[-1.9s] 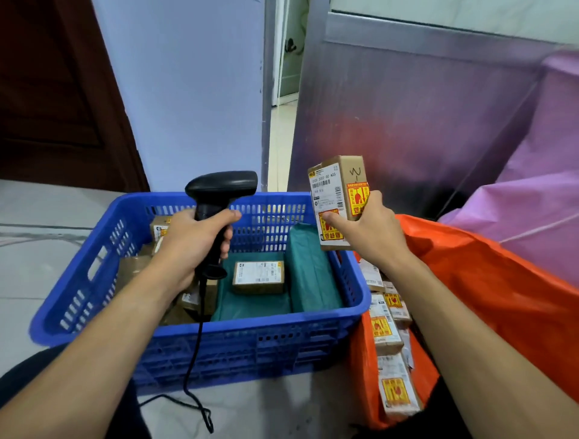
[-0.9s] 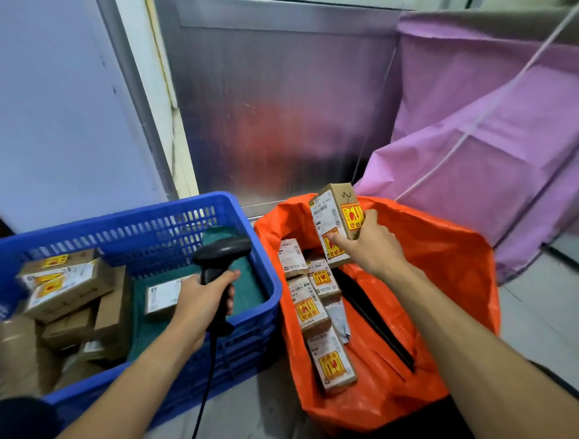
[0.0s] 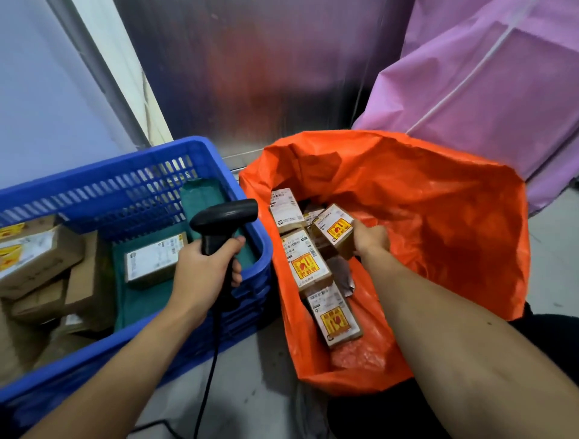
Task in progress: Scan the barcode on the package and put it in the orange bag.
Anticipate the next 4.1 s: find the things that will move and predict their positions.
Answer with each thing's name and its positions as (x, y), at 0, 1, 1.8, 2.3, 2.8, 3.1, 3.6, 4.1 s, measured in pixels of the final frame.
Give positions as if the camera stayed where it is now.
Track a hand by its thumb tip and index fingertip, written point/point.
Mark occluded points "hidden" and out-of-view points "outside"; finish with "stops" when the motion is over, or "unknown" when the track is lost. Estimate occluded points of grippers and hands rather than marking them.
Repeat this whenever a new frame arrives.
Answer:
black handheld barcode scanner: (220, 235) (224, 233) (224, 229) (31, 208) outside outside outside outside
small cardboard box with yellow fragile stickers: (335, 229) (323, 229) (308, 220) (290, 240) hidden hidden hidden hidden
left hand: (240, 238)/(236, 252) (243, 237)/(239, 252) (243, 234)/(238, 247) (74, 211)/(69, 226) outside outside outside outside
right hand: (350, 216)/(359, 231) (339, 245)/(330, 246) (316, 218)/(318, 223) (232, 187)/(244, 202) (119, 219)/(134, 235) (74, 248)/(101, 258) (69, 302)/(78, 275) (59, 329)/(63, 301)

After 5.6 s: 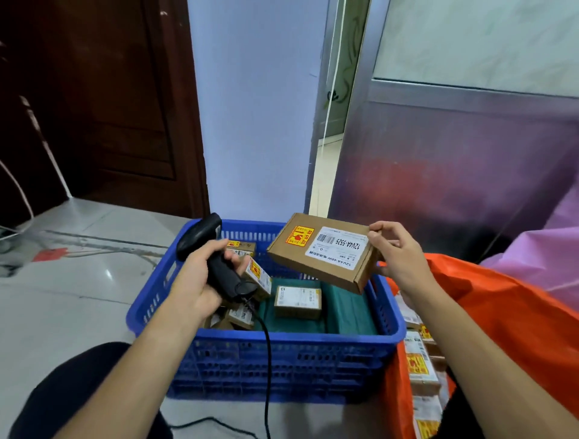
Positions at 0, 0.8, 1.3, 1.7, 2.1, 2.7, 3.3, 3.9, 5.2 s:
black handheld barcode scanner: (210, 253) (240, 278) (230, 257) (246, 265) (241, 267) (235, 268) (221, 258) (225, 252) (253, 267)
flat cardboard box labelled 12V4A-5525: (324, 251) (286, 238) (282, 238) (314, 254) (325, 249) (307, 225) (300, 239) (322, 234) (341, 230)
left hand: (233, 243)/(228, 249) (264, 254)/(264, 271) (260, 256)/(250, 257) (279, 270)/(269, 271) (268, 257)/(262, 266) (259, 245)/(262, 253) (244, 239)/(246, 251) (246, 246)/(247, 249) (279, 274)/(273, 274)
right hand: (371, 234)/(368, 230) (329, 232)/(325, 231) (324, 246)/(319, 277) (342, 238)/(340, 250) (358, 228)/(354, 239) (337, 239)/(329, 236) (324, 251)/(322, 247) (336, 248)/(343, 236) (346, 242)/(364, 228)

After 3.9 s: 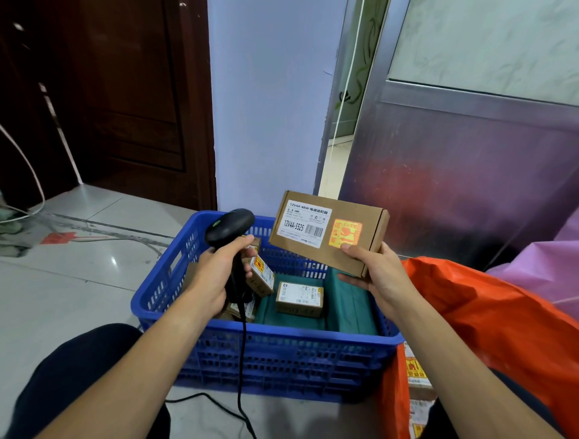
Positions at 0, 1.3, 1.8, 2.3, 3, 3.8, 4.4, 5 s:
black handheld barcode scanner: (232, 243) (259, 259) (258, 259) (259, 252) (317, 255) (390, 304) (399, 312) (416, 333)
flat cardboard box labelled 12V4A-5525: (328, 232) (348, 230) (348, 230) (362, 238) (460, 273) (548, 374) (498, 405) (465, 413)
left hand: (253, 238)/(254, 241) (284, 267)/(279, 268) (283, 265)/(279, 265) (285, 256)/(279, 259) (340, 261)/(335, 262) (411, 311)/(408, 316) (418, 321)/(417, 328) (428, 350)/(422, 354)
right hand: (343, 245)/(350, 234) (353, 240)/(371, 228) (353, 241)/(371, 227) (366, 247)/(383, 233) (465, 266)/(472, 268) (561, 355)/outside (515, 410)/(524, 437) outside

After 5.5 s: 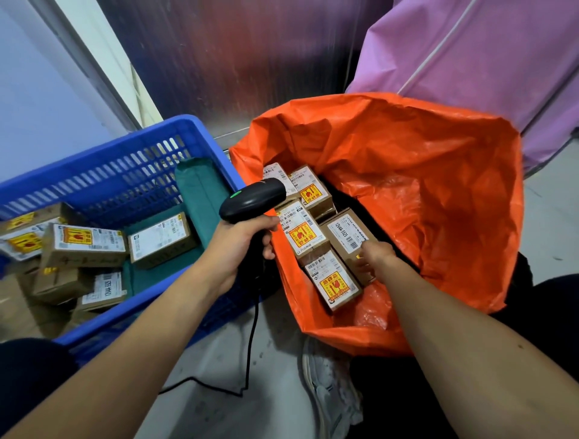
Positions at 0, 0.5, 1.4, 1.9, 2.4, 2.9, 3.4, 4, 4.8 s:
black handheld barcode scanner: (252, 215) (145, 192) outside outside outside outside outside outside outside
flat cardboard box labelled 12V4A-5525: (353, 243) (350, 257) hidden hidden hidden hidden hidden hidden hidden
cardboard box marked 23-8162: (162, 239) (162, 239) (162, 239) (162, 239) (151, 241) (160, 241) (162, 243) (144, 243) outside
left hand: (277, 221)/(273, 228) (182, 183)/(174, 200) outside outside outside outside outside outside outside
right hand: (366, 251)/(358, 255) (320, 144)/(313, 155) (91, 142)/(100, 160) (83, 186)/(96, 202) (151, 236)/(153, 216) (160, 241)/(161, 213) (166, 243)/(166, 218) (124, 255)/(156, 217) outside

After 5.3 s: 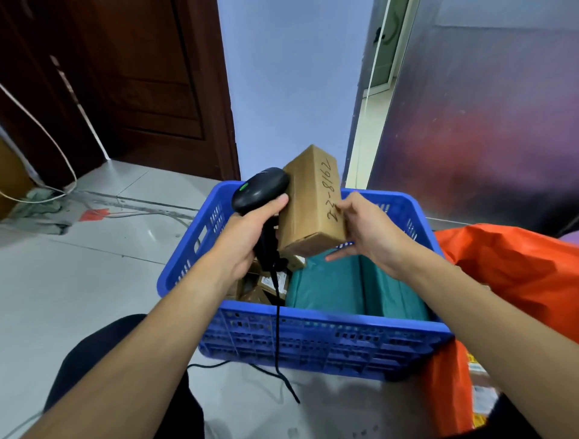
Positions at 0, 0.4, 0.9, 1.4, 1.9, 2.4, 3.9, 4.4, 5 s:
black handheld barcode scanner: (262, 204) (271, 205) (246, 203) (256, 207) (257, 209) (261, 207) (248, 203) (257, 200) (258, 198)
cardboard box marked 23-8162: (310, 202) (316, 212) (319, 189) (328, 193) (325, 184) (330, 179) (316, 183) (343, 170) (367, 174)
left hand: (289, 199)/(287, 200) (297, 206)/(290, 201) (267, 186)/(271, 206) (277, 200)/(278, 212) (277, 204)/(286, 207) (280, 200)/(285, 211) (276, 189)/(277, 201) (282, 197)/(281, 202) (281, 198)/(284, 202)
right hand: (339, 204)/(316, 212) (314, 189)/(318, 205) (321, 211)/(335, 185) (353, 215)/(340, 169) (351, 208)/(335, 163) (357, 203)/(342, 159) (344, 184)/(351, 187) (326, 206)/(348, 191) (358, 208)/(392, 192)

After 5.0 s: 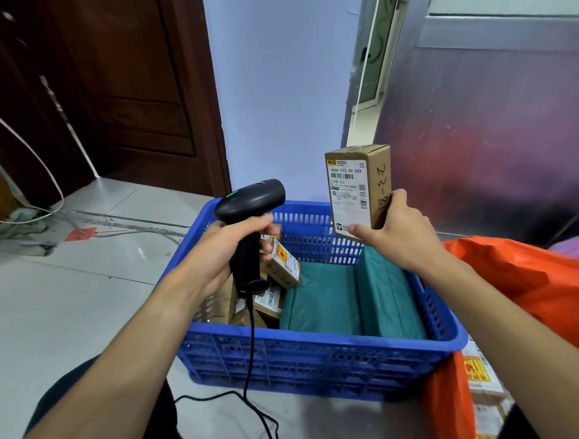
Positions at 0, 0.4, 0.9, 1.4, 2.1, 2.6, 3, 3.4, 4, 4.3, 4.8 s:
black handheld barcode scanner: (248, 219) (245, 225) (245, 224) (265, 223) (360, 247) (445, 304) (453, 321) (440, 313) (425, 297) (376, 269) (225, 243)
cardboard box marked 23-8162: (358, 192) (354, 195) (362, 194) (400, 200) (542, 238) outside (549, 409) (525, 397) (547, 414) (547, 414) hidden
left hand: (272, 219)/(275, 222) (276, 231)/(277, 233) (278, 227)/(275, 228) (296, 226)/(292, 227) (387, 253)/(384, 258) (489, 310)/(468, 328) (475, 337)/(472, 343) (461, 326)/(461, 333) (451, 310)/(448, 312) (400, 276)/(399, 278) (250, 249)/(251, 251)
right hand: (350, 225)/(384, 209) (346, 228)/(379, 211) (353, 228)/(387, 211) (386, 235)/(423, 215) (512, 273)/(559, 258) (574, 348)/outside (562, 415)/(564, 432) (548, 430)/(531, 424) (543, 329)/(527, 332) (498, 270)/(495, 280) (369, 253)/(376, 265)

